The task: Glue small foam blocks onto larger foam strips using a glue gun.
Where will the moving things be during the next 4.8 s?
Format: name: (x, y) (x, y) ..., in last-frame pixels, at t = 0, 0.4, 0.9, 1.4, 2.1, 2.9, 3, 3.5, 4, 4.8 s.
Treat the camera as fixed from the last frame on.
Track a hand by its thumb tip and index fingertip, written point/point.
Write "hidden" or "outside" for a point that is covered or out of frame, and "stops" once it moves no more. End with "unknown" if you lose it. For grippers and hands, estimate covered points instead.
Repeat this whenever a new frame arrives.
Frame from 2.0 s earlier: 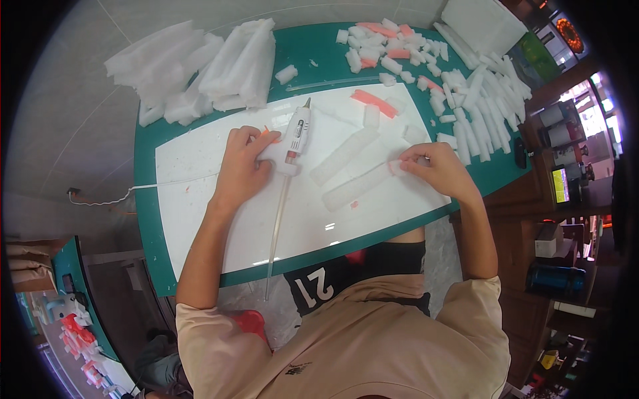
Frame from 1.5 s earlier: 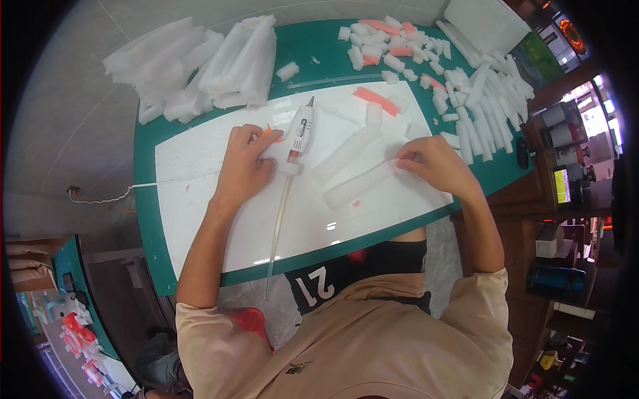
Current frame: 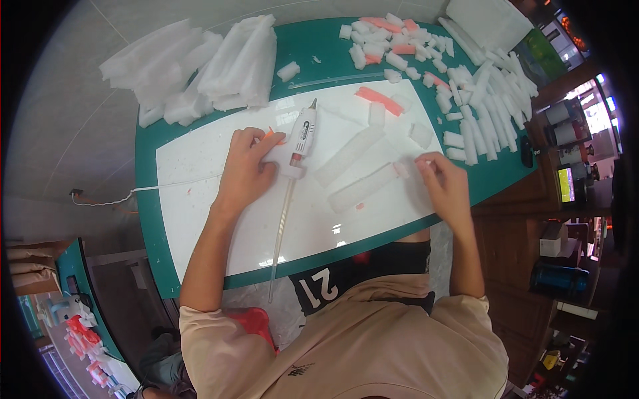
white hot glue gun: (301, 141) (300, 140) (300, 141) (301, 141) (300, 142) (293, 138) (294, 141) (330, 178) stops
small white foam block: hidden (418, 182) (416, 178) (416, 176) (416, 175) (434, 176) (430, 177) (404, 154) (381, 141) (374, 147)
left hand: (265, 165)/(280, 139) (264, 165)/(280, 139) (265, 166)/(281, 139) (266, 166)/(281, 139) (266, 166)/(281, 140) (255, 165)/(274, 135) (256, 167)/(275, 136) (282, 190)/(310, 163) stops
right hand: (418, 169)/(419, 163) (404, 173)/(410, 164) (404, 169)/(407, 162) (404, 168)/(406, 163) (404, 168)/(406, 163) (438, 175)/(432, 155) (436, 177)/(430, 158) (410, 163)/(410, 145) (387, 150)/(391, 136) (379, 156)/(382, 145)

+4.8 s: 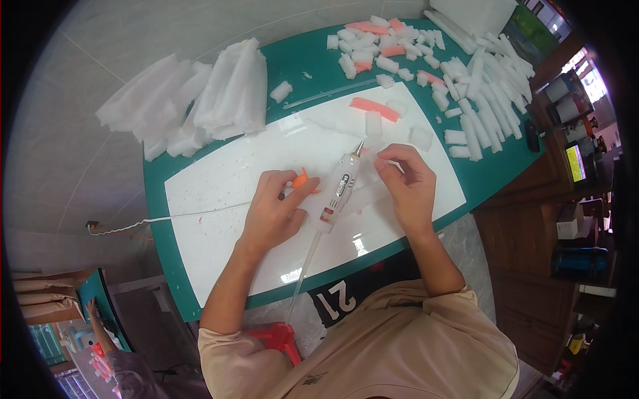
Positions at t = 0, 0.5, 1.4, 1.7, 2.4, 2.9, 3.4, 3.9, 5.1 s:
white hot glue gun: (337, 192) (339, 194) (342, 194) (343, 193) (344, 195) (346, 192) (345, 190) (345, 190) (245, 191)
small white foam block: (372, 159) (374, 160) (377, 157) (377, 157) (381, 159) (382, 155) (379, 154) (375, 157) (399, 204)
left hand: (291, 210)/(314, 183) (293, 211)/(317, 186) (295, 205)/(319, 187) (298, 203)/(318, 185) (300, 201)/(320, 186) (297, 199)/(321, 186) (299, 202)/(321, 184) (299, 207)/(322, 185) (219, 227)/(224, 196)
right hand: (379, 167)/(380, 156) (380, 168)/(381, 157) (384, 163)/(383, 150) (385, 161)/(382, 150) (391, 161)/(384, 148) (388, 158)/(387, 145) (385, 161)/(388, 148) (382, 166)/(384, 156) (411, 208)/(411, 191)

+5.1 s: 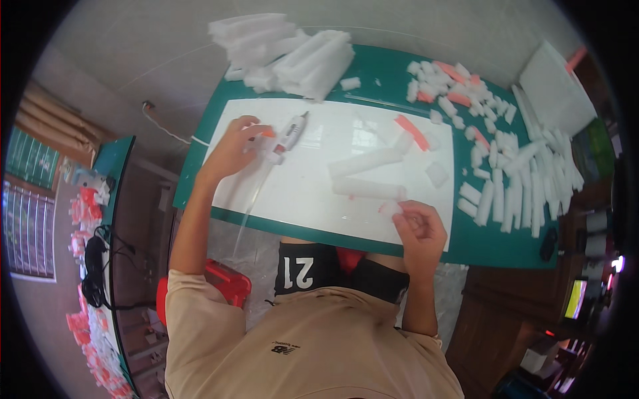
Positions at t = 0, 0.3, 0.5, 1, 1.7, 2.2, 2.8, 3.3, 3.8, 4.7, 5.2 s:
small white foam block: (388, 209) (382, 227) (394, 232) (376, 219) (334, 182) (337, 184) (337, 183) (338, 182) (338, 183) (339, 184) (349, 180)
left hand: (250, 151)/(268, 131) (354, 245)/(380, 229) (368, 254)/(392, 242) (357, 241)/(376, 230) (323, 195)/(327, 178) (327, 197)/(329, 184) stops
right hand: (396, 219)/(404, 205) (387, 235)/(395, 221) (386, 243)/(396, 225) (371, 239)/(383, 218) (426, 227)/(432, 217) (423, 223)/(427, 215) stops

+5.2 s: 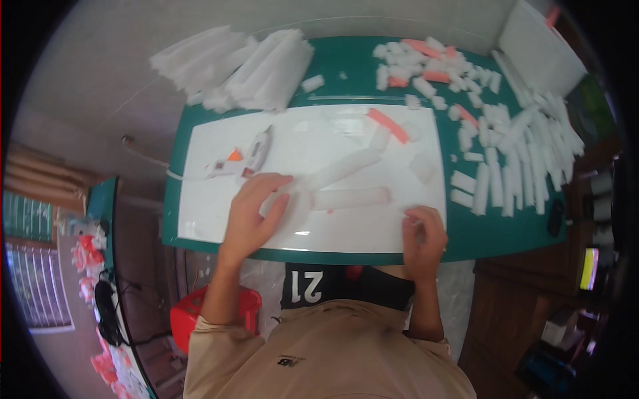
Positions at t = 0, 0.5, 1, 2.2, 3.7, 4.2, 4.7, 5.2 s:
plain white foam strip: (341, 169) (358, 148) (369, 262) (325, 261) (303, 308) (324, 296) (324, 295) (346, 300)
left hand: (282, 202)/(286, 181) (338, 150)/(352, 127) (333, 266)/(362, 240) (316, 273)/(322, 248) (300, 309)/(307, 289) (325, 300)/(331, 284) (312, 304)/(322, 283) (339, 312)/(348, 290)
right hand: (409, 220)/(410, 215) (403, 216)/(404, 212) (364, 281)/(384, 250) (374, 219)/(384, 188) (371, 283)/(379, 262) (331, 302)/(331, 278) (339, 298)/(343, 272) (356, 305)/(360, 280)

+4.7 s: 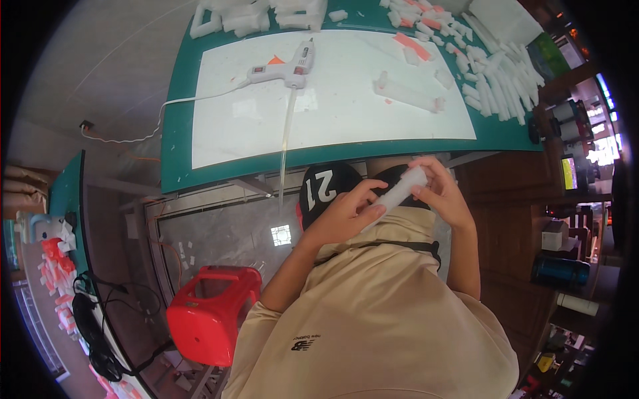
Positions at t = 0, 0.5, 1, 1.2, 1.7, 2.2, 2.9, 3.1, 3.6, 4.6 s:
plain white foam strip: (395, 195) (416, 193) (393, 177) (385, 168) hidden hidden (378, 156) (396, 185) (408, 211) (467, 137)
left hand: (382, 211)/(384, 188) (406, 217)/(408, 192) (374, 184)/(383, 170) (370, 175)/(375, 161) (365, 149)/(364, 140) (359, 147)/(357, 144) (377, 155)/(371, 145) (385, 190)/(389, 175) (398, 223)/(408, 203) (334, 123)/(333, 109)
right hand: (414, 191)/(411, 165) (429, 197)/(429, 167) (402, 188)/(395, 168) (393, 179)/(387, 161) (375, 153)/(372, 138) (367, 149)/(368, 137) (378, 151)/(379, 140) (399, 187)/(399, 172) (411, 214)/(411, 200) (472, 162)/(461, 141)

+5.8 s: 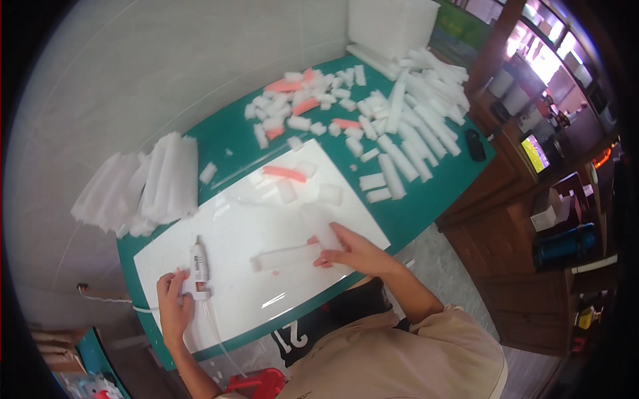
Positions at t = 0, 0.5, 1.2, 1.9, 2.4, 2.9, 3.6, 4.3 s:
white hot glue gun: (199, 271) (201, 248) (210, 268) (217, 269) (218, 270) (218, 281) (235, 286) (202, 272)
small white foam block: (256, 263) (252, 233) (248, 235) stops
white foam strip with end block: (288, 256) (282, 238) (240, 251) stops
plain white foam strip: (324, 229) (328, 222) (298, 266) (288, 271) (288, 272) (313, 251) (309, 244) (369, 226)
left hand: (180, 300)/(178, 274) (204, 274)/(196, 251) (211, 282)/(225, 266) (219, 287)/(228, 271) (222, 287)/(227, 278) (218, 298)/(225, 287) (235, 309)/(238, 292) (205, 290)/(203, 269)
right hand: (322, 254)/(315, 239) (322, 234)/(315, 219) (307, 260)/(283, 267) (294, 260)/(274, 273) (295, 262)/(274, 275) (329, 244)/(296, 239) (326, 241)/(293, 226) (385, 231)/(359, 205)

